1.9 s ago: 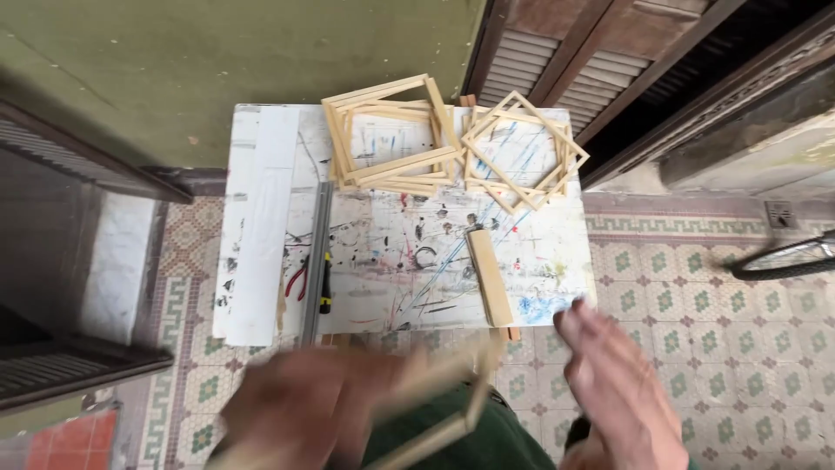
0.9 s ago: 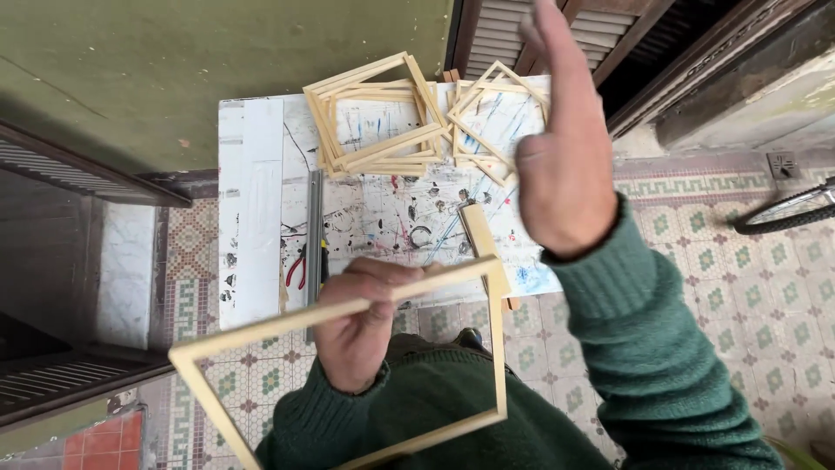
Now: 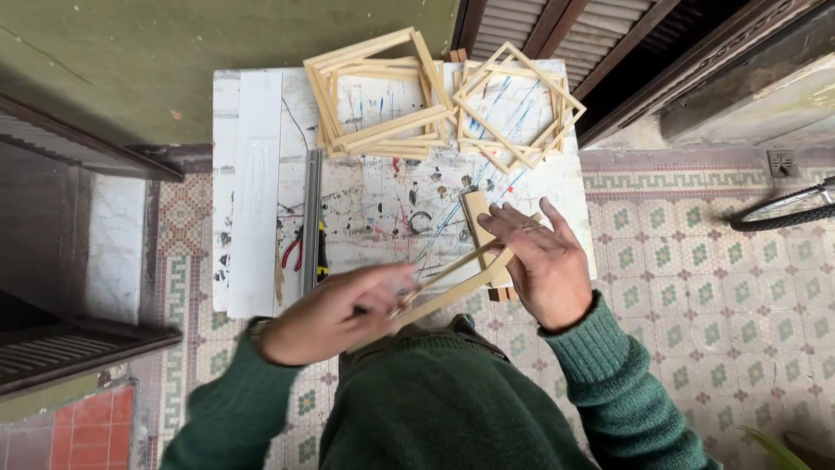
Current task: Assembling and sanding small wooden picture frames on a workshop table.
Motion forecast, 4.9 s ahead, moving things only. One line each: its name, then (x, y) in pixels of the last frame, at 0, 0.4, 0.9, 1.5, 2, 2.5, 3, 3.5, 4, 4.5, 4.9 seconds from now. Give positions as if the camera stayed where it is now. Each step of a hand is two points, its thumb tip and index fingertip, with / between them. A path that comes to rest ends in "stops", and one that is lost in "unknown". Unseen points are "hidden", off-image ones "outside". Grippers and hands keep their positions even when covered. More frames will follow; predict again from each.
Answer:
light wooden rectangular picture frame: (437, 290) (461, 263) (479, 265) (496, 281) (415, 302) (386, 283) (282, 356) (246, 367) (233, 336) (320, 259) (375, 272)
left hand: (392, 322)/(413, 270) (444, 300)/(456, 271) (411, 276)/(421, 268) (421, 288)/(417, 255) (441, 312)/(444, 288) (410, 312)/(412, 285) (314, 366)/(310, 338) (274, 382)/(265, 358) (270, 341)/(264, 316) (359, 277)/(354, 248) (415, 289)/(413, 260)
right hand: (498, 250)/(486, 221) (504, 245)/(481, 218) (517, 253)/(588, 186) (509, 258)/(497, 221) (503, 299)/(495, 258) (536, 273)/(488, 267) (387, 233)/(376, 217) (319, 215)/(304, 187) (335, 204)/(318, 200) (455, 264)/(417, 246) (499, 290)/(464, 259)

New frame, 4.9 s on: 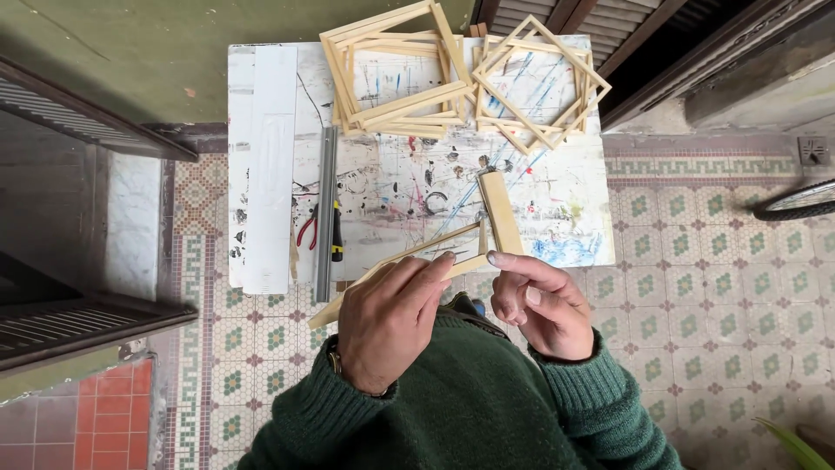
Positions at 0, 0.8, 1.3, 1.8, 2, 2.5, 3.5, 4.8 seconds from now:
light wooden rectangular picture frame: (404, 268) (422, 285) (420, 285) (418, 287) (477, 272) (507, 283) (493, 277) (485, 296)
left hand: (445, 286)/(445, 257) (468, 299)/(469, 269) (467, 302)/(465, 273) (463, 300)/(463, 272) (447, 283)/(447, 255) (440, 276)/(451, 234) (454, 285)/(459, 241) (451, 299)/(459, 254)
right hand: (532, 290)/(495, 256) (523, 319)/(513, 269) (538, 295)/(561, 231) (529, 301)/(566, 225) (536, 296)/(562, 241) (498, 303)/(481, 251) (488, 274)/(464, 241) (486, 215)/(526, 147)

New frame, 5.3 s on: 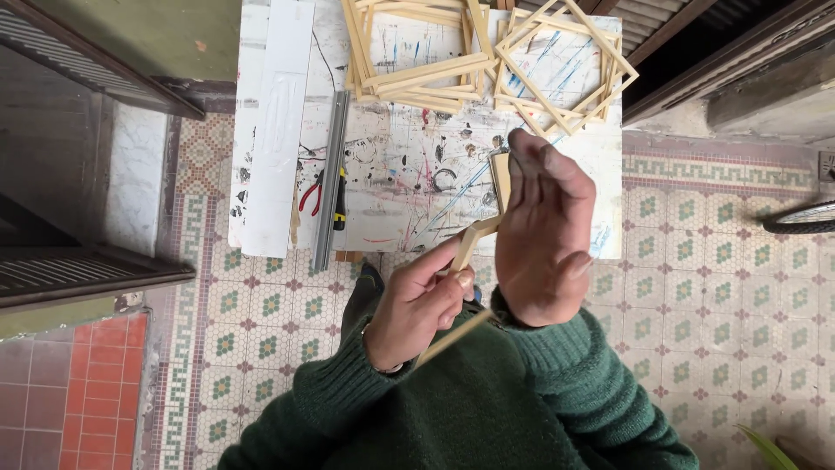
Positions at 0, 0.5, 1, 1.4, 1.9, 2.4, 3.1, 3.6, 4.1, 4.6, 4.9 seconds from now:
light wooden rectangular picture frame: (485, 274) (478, 243) (477, 246) (454, 223) (441, 223) (435, 227) (432, 233) (426, 234) (429, 235) (440, 227) (434, 229)
left hand: (463, 277)/(475, 231) (436, 254)/(439, 204) (425, 249)/(439, 216) (447, 266)/(456, 227) (445, 265)/(454, 221) (448, 270)/(457, 224) (453, 275)/(466, 229) (457, 277)/(465, 232) (450, 277)/(461, 231) (460, 279)/(472, 234) (462, 280)/(475, 242)
right hand: (585, 261)/(548, 164) (798, 305)/(718, 167) (672, 237)/(589, 208) (555, 292)/(568, 181) (514, 363)/(569, 238) (542, 301)/(578, 186) (656, 210)/(531, 178) (660, 224)/(532, 166) (612, 244)/(571, 166) (502, 278)/(591, 211) (473, 256)/(565, 198)

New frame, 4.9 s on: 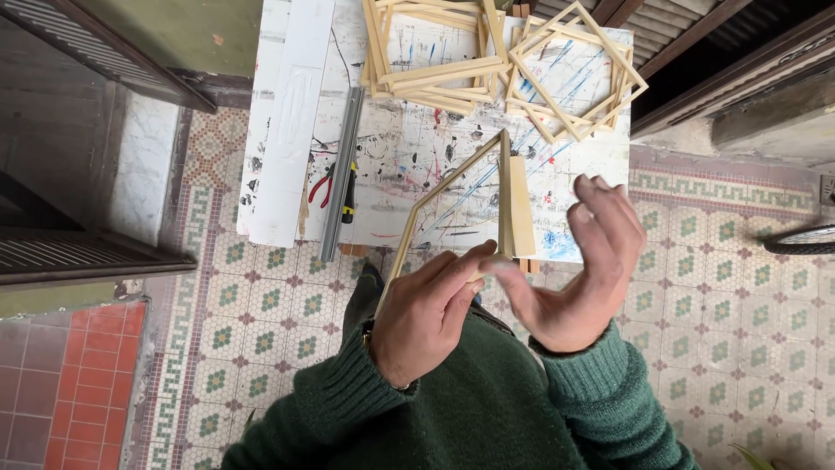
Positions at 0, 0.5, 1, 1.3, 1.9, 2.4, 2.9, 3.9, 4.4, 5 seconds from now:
light wooden rectangular picture frame: (450, 228) (468, 215) (454, 232) (446, 212) (351, 188) (309, 126) (334, 123) (221, 232) (202, 230) (267, 158)
left hand: (475, 280)/(490, 243) (427, 270)/(442, 244) (331, 229)/(319, 196) (433, 271)/(437, 255) (416, 229)/(424, 209) (405, 239)/(409, 213) (429, 244)/(425, 220) (324, 291)/(309, 269) (300, 282)/(286, 262) (344, 247)/(343, 214)
right hand: (489, 256)/(586, 202) (594, 224)/(663, 168) (532, 221)/(518, 204) (517, 213)/(511, 194) (462, 279)/(493, 204) (479, 273)/(498, 223) (589, 225)/(495, 239) (363, 199)/(354, 167) (345, 182)/(341, 152) (457, 175)/(415, 185)

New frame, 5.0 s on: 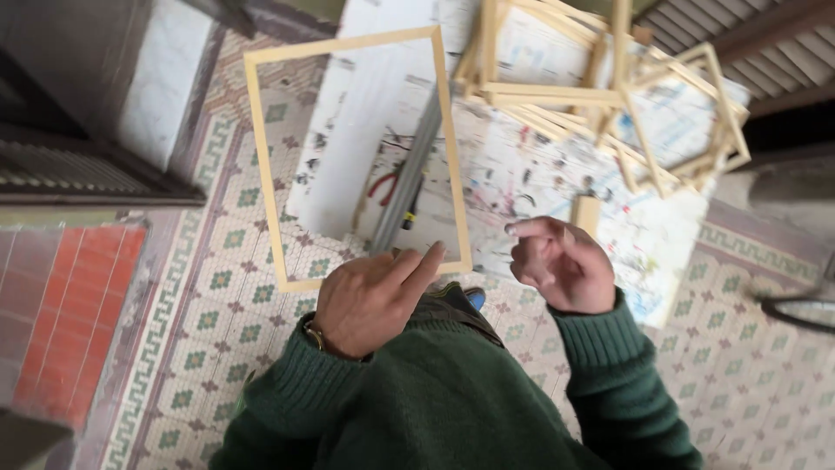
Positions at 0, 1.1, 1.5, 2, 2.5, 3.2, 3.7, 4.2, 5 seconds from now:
light wooden rectangular picture frame: (359, 159) (571, 209) (569, 213) (568, 209) (567, 196) (556, 194) (563, 188) (565, 191) (583, 276)
left hand: (423, 277)/(432, 243) (563, 345)/(594, 318) (563, 350)/(596, 322) (563, 352)/(593, 320) (558, 346)/(592, 318) (550, 342)/(584, 316) (554, 344)/(583, 316) (555, 346)/(584, 319) (581, 341)/(593, 316)
right hand: (566, 229)/(514, 225) (663, 389)/(632, 361) (670, 389)/(633, 373) (659, 392)/(624, 374) (647, 385)/(629, 361) (645, 388)/(625, 366) (626, 402)/(610, 368) (627, 377)/(623, 340) (707, 432)/(645, 331)

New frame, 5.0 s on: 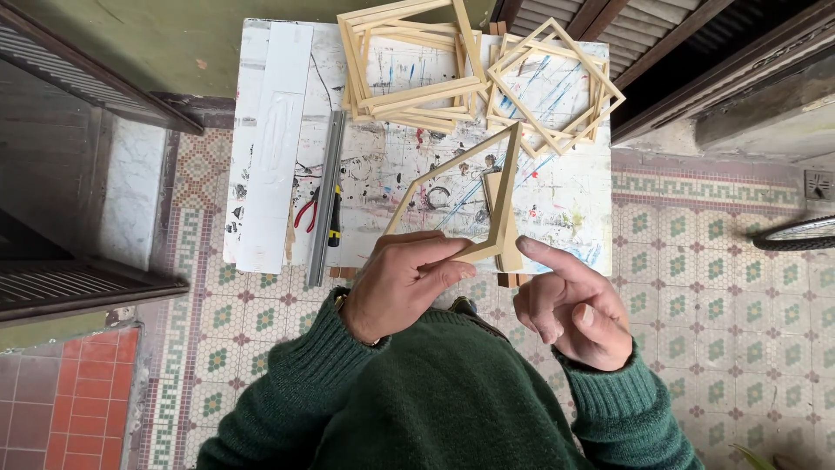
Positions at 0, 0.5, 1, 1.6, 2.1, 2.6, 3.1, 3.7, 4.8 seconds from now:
light wooden rectangular picture frame: (450, 209) (431, 195) (412, 165) (414, 166) (419, 168) (420, 168) (430, 166) (447, 190) (434, 176)
left hand: (465, 267)/(474, 243) (474, 275)/(474, 246) (474, 268)/(480, 232) (470, 265)/(472, 227) (474, 269)/(473, 232) (478, 274)/(479, 237) (480, 276)/(481, 242) (482, 285)/(481, 253) (471, 276)/(475, 246)
right hand: (585, 310)/(527, 244) (553, 329)/(528, 243) (466, 339)/(516, 242) (468, 335)/(518, 241) (507, 292)/(538, 230) (532, 246)/(552, 192) (524, 279)/(598, 201) (517, 303)/(609, 235) (485, 310)/(499, 252)

